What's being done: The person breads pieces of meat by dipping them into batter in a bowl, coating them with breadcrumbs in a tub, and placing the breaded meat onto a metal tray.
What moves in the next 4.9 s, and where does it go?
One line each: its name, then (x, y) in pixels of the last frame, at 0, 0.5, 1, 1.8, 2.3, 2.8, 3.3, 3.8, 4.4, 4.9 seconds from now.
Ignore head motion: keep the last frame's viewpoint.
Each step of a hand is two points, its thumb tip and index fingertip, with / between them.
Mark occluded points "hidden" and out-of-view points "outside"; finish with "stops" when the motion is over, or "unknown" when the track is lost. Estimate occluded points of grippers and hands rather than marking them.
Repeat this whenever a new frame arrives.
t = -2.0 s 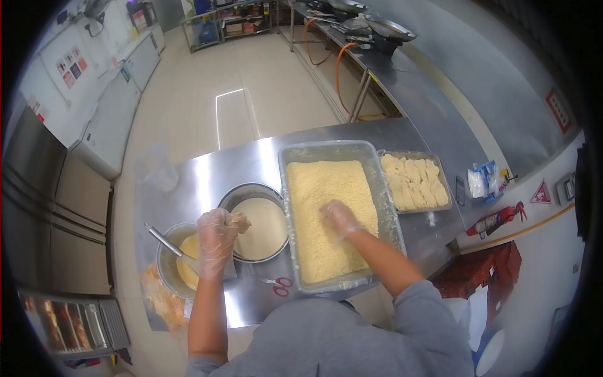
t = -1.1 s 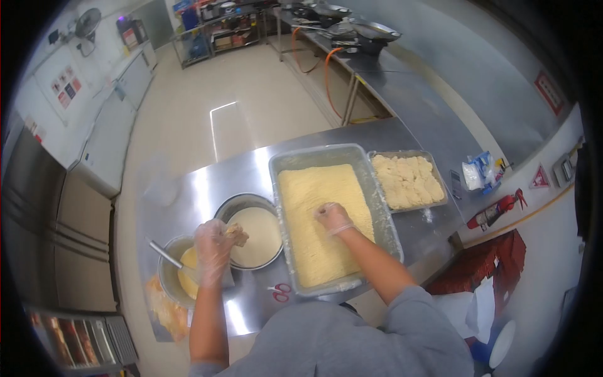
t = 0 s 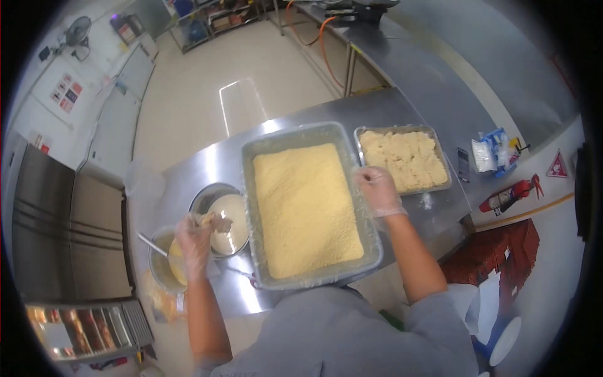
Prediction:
piece of meat: (218, 222) (214, 226) (212, 224) (211, 222) (207, 212) (202, 215) (268, 220) (305, 213) stops
left hand: (211, 220)/(199, 227) (206, 223)/(198, 230) (203, 223)/(194, 230) (201, 219)/(190, 227) (195, 211)/(185, 218) (197, 214)/(185, 221) (263, 214)/(251, 212) (245, 196)/(239, 188) (224, 235)/(219, 229) (224, 234)/(219, 226)
right hand: (357, 176)/(358, 177) (277, 244)/(282, 241) (303, 218)/(307, 217) (383, 176)/(384, 179) (367, 192)/(368, 190) (354, 209)/(355, 204) (354, 211)/(354, 207) (344, 212)/(346, 203) (306, 140)/(316, 148) (281, 151)/(286, 165)

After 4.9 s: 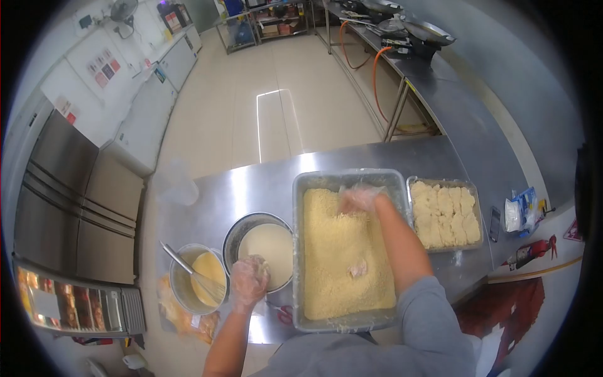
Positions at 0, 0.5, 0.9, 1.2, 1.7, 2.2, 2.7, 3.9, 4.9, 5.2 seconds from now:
right hand: (339, 193)/(339, 207) (314, 217)/(325, 215) (308, 235)/(311, 233) (317, 285)/(325, 281) (350, 249)/(350, 228) (337, 217)/(350, 190) (330, 236)/(338, 209) (350, 223)/(345, 230) (356, 225)/(359, 222) (326, 227)/(320, 232)

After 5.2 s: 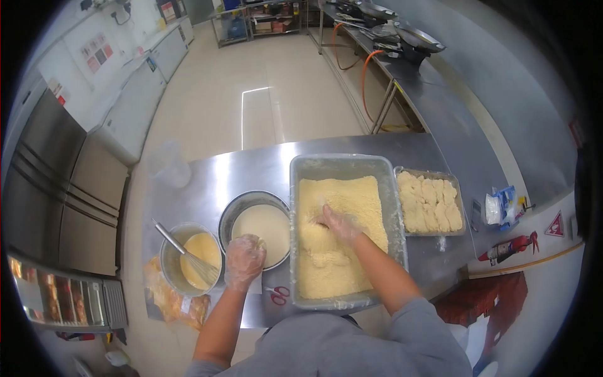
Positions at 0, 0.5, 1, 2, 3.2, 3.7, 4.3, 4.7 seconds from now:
right hand: (323, 202)/(314, 211) (301, 242)/(307, 226) (313, 212)/(320, 189) (315, 208)/(328, 187) (330, 222)/(340, 195) (333, 206)/(338, 193) (319, 243)/(328, 231) (330, 243)/(327, 232)

